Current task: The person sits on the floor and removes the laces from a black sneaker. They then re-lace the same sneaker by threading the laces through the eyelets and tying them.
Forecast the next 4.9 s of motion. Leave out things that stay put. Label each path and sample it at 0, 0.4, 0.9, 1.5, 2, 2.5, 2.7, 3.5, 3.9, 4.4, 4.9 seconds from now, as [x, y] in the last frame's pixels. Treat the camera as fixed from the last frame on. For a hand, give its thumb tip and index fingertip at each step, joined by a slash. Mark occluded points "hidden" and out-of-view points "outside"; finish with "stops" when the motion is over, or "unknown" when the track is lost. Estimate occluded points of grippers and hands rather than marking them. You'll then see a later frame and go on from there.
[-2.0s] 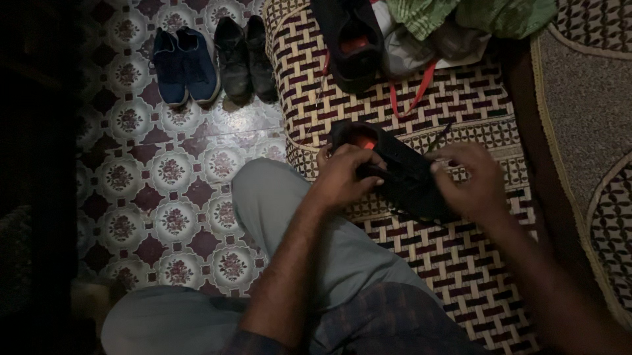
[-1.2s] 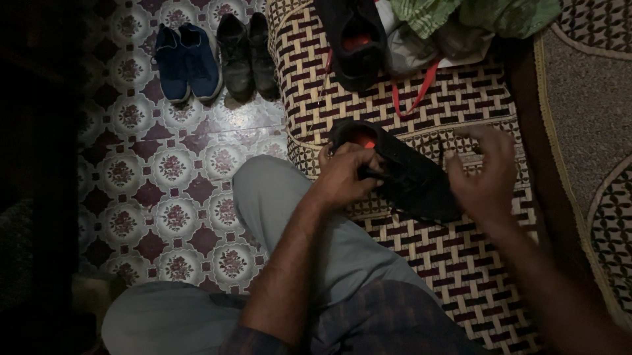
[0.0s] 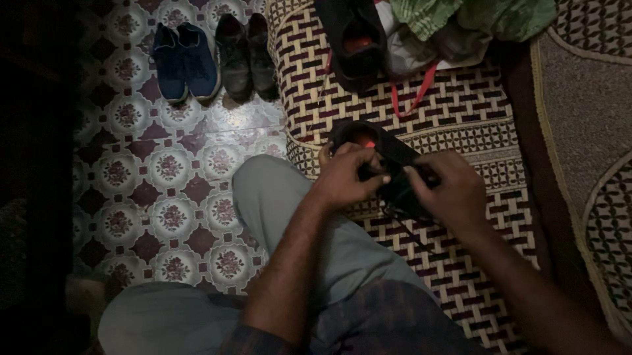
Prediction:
black shoelace: [401, 192] [399, 190] [401, 188] [409, 178] [421, 166] [409, 165] [430, 150] [431, 142] [408, 164] [445, 140] [429, 164]
left hand: [385, 184]/[375, 175] [389, 162]/[370, 171] [393, 163]/[377, 144] [387, 170]/[378, 142] stops
right hand: [410, 171]/[420, 162] [409, 172]/[412, 168] [410, 170]/[417, 168] [414, 171]/[419, 178] [434, 153]/[429, 152] [420, 161]/[414, 150] [444, 138]/[445, 131] [457, 130]/[458, 125] [420, 169]/[411, 151] [473, 128]/[481, 103] [432, 177]/[430, 162]

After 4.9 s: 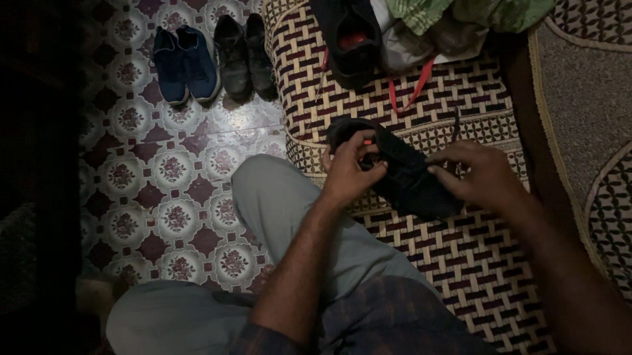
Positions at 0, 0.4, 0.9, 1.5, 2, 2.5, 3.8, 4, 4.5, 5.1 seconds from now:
black sneaker with red insole: [396, 170] [395, 169] [396, 169] [396, 169] [394, 163] [395, 164] [394, 164] [394, 163] [391, 151] [385, 139]
black shoelace: [429, 161] [408, 173] [413, 166] [422, 153] [405, 171] [410, 170] [423, 173] [415, 168] [405, 152] [394, 139]
left hand: [385, 168]/[376, 136] [387, 169]/[376, 135] [387, 169]/[377, 134] [387, 166]/[374, 135] [392, 160]/[379, 150] [392, 158]/[380, 154] [391, 156]/[377, 152] [392, 155]/[377, 150] [387, 146]/[376, 145] [370, 134]/[361, 137]
right hand: [432, 173]/[430, 159] [416, 181]/[421, 166] [413, 170]/[416, 166] [464, 74]/[471, 40] [412, 187]/[409, 168] [414, 182]/[415, 172] [427, 198]/[430, 191] [411, 196]/[424, 179] [407, 170]/[408, 161] [399, 160]/[408, 146]

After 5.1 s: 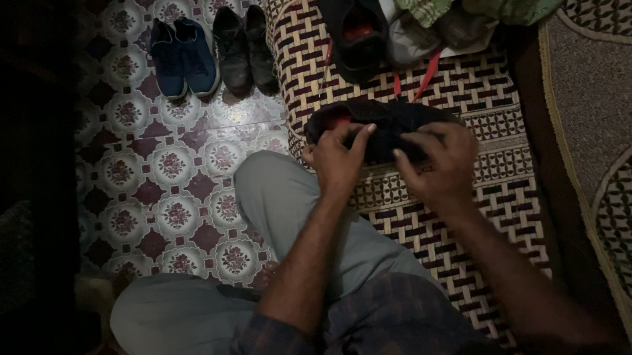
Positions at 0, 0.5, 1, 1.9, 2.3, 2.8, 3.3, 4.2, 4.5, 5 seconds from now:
black shoelace: [397, 133] [394, 147] [391, 146] [391, 148] [386, 142] [403, 174] [404, 168] [399, 164] [400, 163] [397, 158]
left hand: [372, 127]/[363, 131] [372, 126]/[364, 130] [372, 129]/[365, 133] [377, 137]/[367, 134] [374, 139]/[369, 131] [375, 140]/[371, 132] [375, 136]/[367, 147] [375, 131]/[363, 141] [375, 129]/[360, 137] [373, 131]/[366, 136]
right hand: [401, 155]/[411, 140] [392, 171]/[398, 163] [388, 160]/[401, 151] [391, 163]/[402, 159] [387, 149]/[390, 148] [411, 166]/[417, 171] [411, 151]/[419, 144] [405, 129]/[403, 110] [414, 138]/[421, 126] [401, 133]/[412, 126]

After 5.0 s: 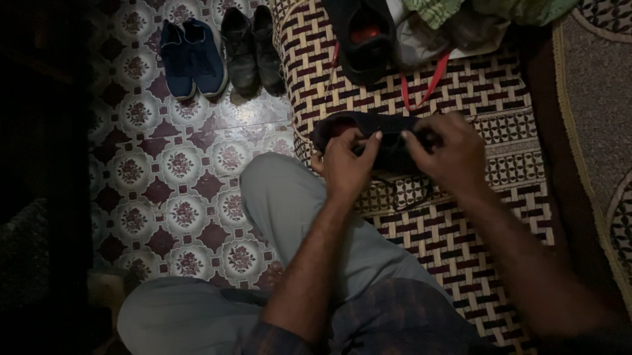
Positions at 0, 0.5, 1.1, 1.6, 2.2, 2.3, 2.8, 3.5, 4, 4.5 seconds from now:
black shoelace: [405, 163] [402, 160] [402, 163] [403, 162] [413, 154] [411, 151] [409, 144] [406, 135] [442, 109] [407, 131]
left hand: [381, 135]/[373, 140] [382, 132]/[370, 141] [380, 135]/[366, 150] [380, 136]/[368, 149] [380, 136]/[368, 147] [381, 136]/[369, 143] [381, 135]/[368, 145] [383, 137]/[369, 151] stops
right hand: [409, 137]/[421, 130] [408, 138]/[416, 132] [402, 140]/[417, 148] [400, 135]/[409, 138] [430, 132]/[432, 141] [421, 124]/[430, 121] [412, 132]/[419, 127] [421, 140]/[410, 123] [483, 94]/[483, 91] [413, 139]/[412, 129]

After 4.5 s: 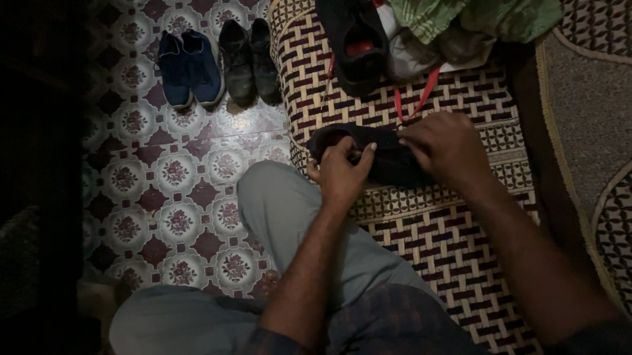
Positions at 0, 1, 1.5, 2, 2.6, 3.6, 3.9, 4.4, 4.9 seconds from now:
black shoelace: [401, 139] [423, 139] [419, 137] [417, 135] [422, 134] [422, 143] [419, 140] [422, 145] [423, 148]
left hand: [375, 146]/[361, 159] [377, 160]/[362, 142] [377, 157]/[363, 143] [385, 155]/[370, 149] [385, 156]/[374, 152] [385, 155]/[371, 154] stops
right hand: [407, 147]/[405, 137] [421, 158]/[417, 142] [403, 178]/[400, 158] [406, 166]/[406, 156] [410, 172]/[404, 158] [422, 175]/[429, 163] [402, 176]/[408, 157] [421, 173]/[422, 169] [438, 172]/[440, 156]

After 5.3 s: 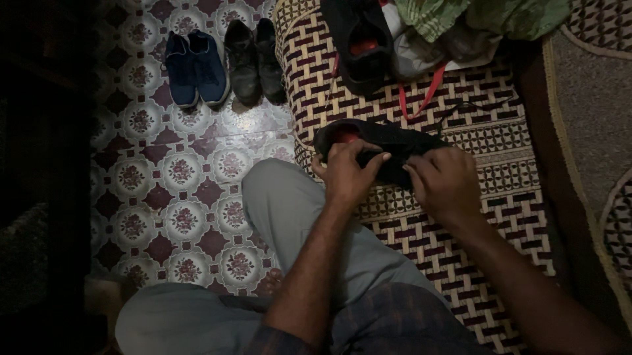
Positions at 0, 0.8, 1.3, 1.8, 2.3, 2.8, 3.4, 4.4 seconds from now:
black shoelace: [415, 153] [416, 162] [408, 164] [422, 190] [402, 160] [410, 154] [399, 150] [426, 193]
left hand: [390, 156]/[378, 153] [386, 153]/[375, 153] [386, 154]/[375, 151] [388, 155]/[377, 153] [384, 160]/[378, 158] [381, 155]/[374, 161] [378, 152]/[374, 158] [372, 156]/[364, 152]
right hand: [409, 170]/[414, 160] [416, 188]/[423, 174] [405, 182]/[409, 175] [441, 210]/[446, 202] [401, 160]/[415, 162] [424, 150]/[425, 134] [384, 124]/[376, 113] [339, 155]/[346, 151]

